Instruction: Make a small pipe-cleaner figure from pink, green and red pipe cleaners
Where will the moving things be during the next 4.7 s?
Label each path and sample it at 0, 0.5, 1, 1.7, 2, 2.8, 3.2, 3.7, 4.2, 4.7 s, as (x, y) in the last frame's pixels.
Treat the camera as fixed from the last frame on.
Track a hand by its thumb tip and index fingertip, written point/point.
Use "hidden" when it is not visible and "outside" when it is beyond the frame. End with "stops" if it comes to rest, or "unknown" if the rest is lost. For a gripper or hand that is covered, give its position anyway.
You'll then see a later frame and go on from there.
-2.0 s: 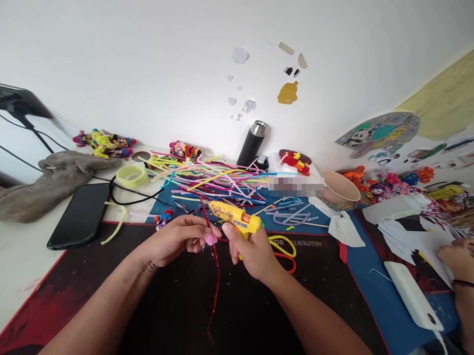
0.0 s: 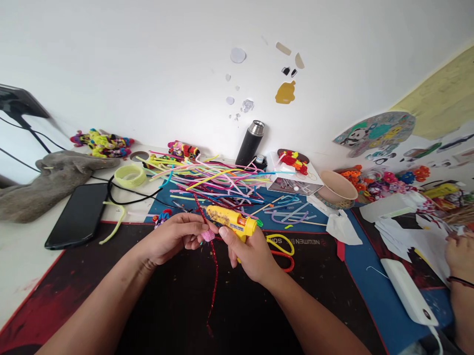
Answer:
yellow hot glue gun: (233, 221) (236, 222) (249, 243) (200, 289) stops
small pink pipe-cleaner piece: (208, 235) (208, 237) (87, 193) (180, 226) (204, 246) (214, 262) (210, 220) (212, 212) (215, 213) (217, 216)
sparkly red pipe cleaner: (216, 264) (216, 263) (128, 210) (198, 261) (213, 273) (218, 284) (230, 280) (213, 276) (215, 280) (223, 287)
left hand: (214, 230)/(211, 235) (212, 230)/(214, 233) (89, 180)/(81, 199) (182, 217)/(187, 225) (210, 238)/(212, 241) (220, 253)/(223, 260) (213, 218)/(216, 215) (213, 211)/(215, 208) (216, 212)/(217, 208) (215, 210)/(219, 212)
right hand: (218, 228)/(221, 244) (221, 227)/(220, 243) (239, 248)/(236, 246) (211, 287)/(210, 273) (226, 236)/(220, 242) (215, 235)/(212, 243) (233, 223)/(229, 232) (214, 237)/(219, 244) stops

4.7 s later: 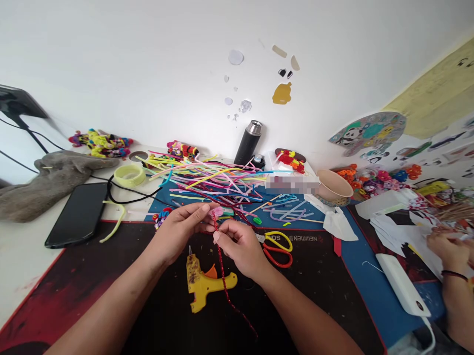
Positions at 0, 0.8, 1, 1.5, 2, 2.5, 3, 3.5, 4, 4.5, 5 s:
small pink pipe-cleaner piece: (217, 212) (217, 214) (217, 214) (216, 213) (215, 212) (211, 212) (213, 232) (218, 240) (210, 230) (210, 219) (214, 221)
sparkly red pipe cleaner: (224, 280) (224, 281) (224, 282) (223, 282) (219, 280) (228, 264) (252, 277) (264, 280) (212, 226) (214, 228) (217, 230)
left hand: (215, 206)/(219, 209) (217, 209)/(219, 209) (217, 210)/(220, 209) (217, 209)/(218, 208) (215, 211)/(214, 208) (208, 208)/(208, 206) (213, 223)/(214, 215) (222, 234)/(220, 232) (208, 225)/(207, 222) (209, 215)/(204, 211) (216, 216)/(206, 213)
right hand: (212, 233)/(218, 242) (210, 234)/(218, 243) (211, 235)/(218, 243) (210, 234)/(215, 242) (208, 239)/(214, 246) (209, 239)/(214, 245) (211, 233)/(216, 239) (214, 229)/(217, 233) (211, 227)/(214, 233) (203, 230)/(206, 238) (206, 231)/(214, 238)

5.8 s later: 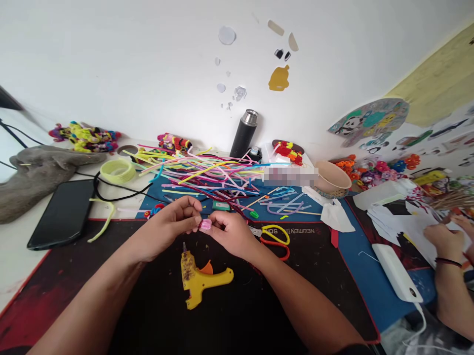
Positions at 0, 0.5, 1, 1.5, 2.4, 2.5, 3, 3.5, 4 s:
small pink pipe-cleaner piece: (206, 224) (203, 211) (208, 217) (213, 219) (210, 219) (210, 219) (210, 222) (211, 222) (210, 218)
sparkly red pipe cleaner: (202, 219) (201, 219) (204, 223) (209, 224) (212, 221) (212, 221) (211, 222) (211, 220) hidden
left hand: (207, 218)/(202, 211) (199, 205)/(196, 201) (206, 212)/(202, 207) (213, 219)/(205, 212) (213, 213)/(206, 218) (211, 210)/(207, 213) (213, 219)/(206, 228) (217, 224)/(206, 214) (217, 218)/(209, 212)
right hand: (199, 225)/(206, 233) (197, 216)/(198, 222) (201, 216)/(196, 220) (212, 222)/(205, 218) (213, 222)/(208, 218) (213, 222)/(208, 219) (211, 226)/(206, 220) (212, 222)/(206, 217) (216, 216)/(204, 212)

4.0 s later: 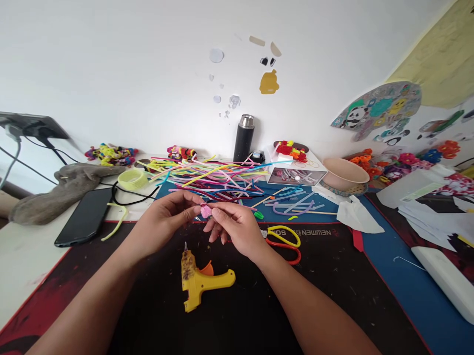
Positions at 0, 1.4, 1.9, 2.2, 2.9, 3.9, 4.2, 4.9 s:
small pink pipe-cleaner piece: (206, 211) (198, 200) (202, 204) (206, 210) (204, 203) (205, 204) (202, 201) (215, 223)
sparkly red pipe cleaner: hidden (236, 256) (259, 280) (260, 282) (259, 277) (258, 281) (256, 278) (277, 286)
left hand: (209, 208)/(205, 206) (205, 197)/(197, 200) (211, 204)/(206, 201) (214, 206)/(206, 204) (211, 211)/(205, 203) (213, 207)/(208, 205) (206, 204)/(202, 203) (211, 225)/(216, 231)
right hand: (211, 208)/(202, 208) (206, 213)/(208, 212) (207, 218)/(206, 226) (204, 222)/(203, 231) (213, 210)/(213, 226) (207, 222)/(213, 236) (207, 220)/(209, 231) (215, 215)/(217, 225)

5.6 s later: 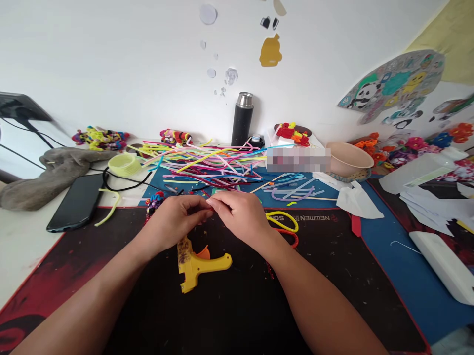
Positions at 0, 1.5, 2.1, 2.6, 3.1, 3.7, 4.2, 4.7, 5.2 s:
small pink pipe-cleaner piece: hidden (214, 201) (208, 194) (201, 193) (209, 203) (212, 202) (204, 195) (208, 200) (212, 204)
sparkly red pipe cleaner: (270, 270) (266, 264) (265, 266) (267, 269) (272, 264) (242, 239) (204, 201) (208, 203) (214, 204)
left hand: (213, 212)/(213, 217) (213, 204)/(214, 201) (210, 195)/(207, 192) (198, 193)/(201, 192) (211, 209)/(211, 211) (217, 204)/(216, 198) (203, 193)/(206, 191) (206, 201)/(212, 203) (210, 206)/(207, 204)
right hand: (210, 200)/(211, 211) (214, 192)/(224, 212) (210, 195)/(221, 216) (209, 201)/(216, 216) (213, 197)/(222, 213) (213, 195)/(221, 215) (201, 210)/(207, 223) (210, 204)/(212, 213) (217, 195)/(218, 207)

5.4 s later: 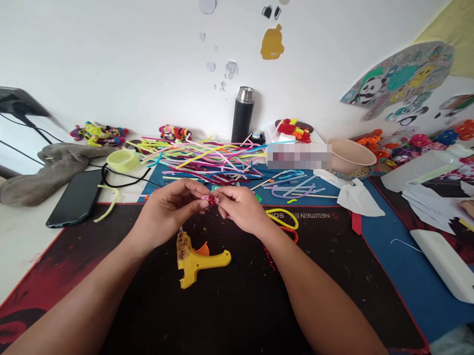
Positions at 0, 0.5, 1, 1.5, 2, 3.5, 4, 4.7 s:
small pink pipe-cleaner piece: (210, 199) (205, 199) (203, 197) (202, 198) hidden (206, 195) (202, 192) (206, 191)
sparkly red pipe cleaner: (213, 200) (208, 200) (208, 199) (202, 201) (206, 201) (208, 196) (201, 198) (209, 208)
left hand: (213, 202)/(205, 197) (206, 195)/(207, 198) (208, 198)/(205, 197) (200, 196)/(204, 193) (207, 202)/(207, 205) (206, 195)/(205, 193) (202, 190)/(198, 190) (206, 202)/(212, 190)
right hand: (210, 191)/(221, 212) (195, 212)/(208, 232) (199, 210)/(206, 225) (200, 209)/(205, 218) (210, 198)/(215, 207) (204, 192)/(206, 208) (212, 184)/(212, 194) (209, 188)/(216, 199)

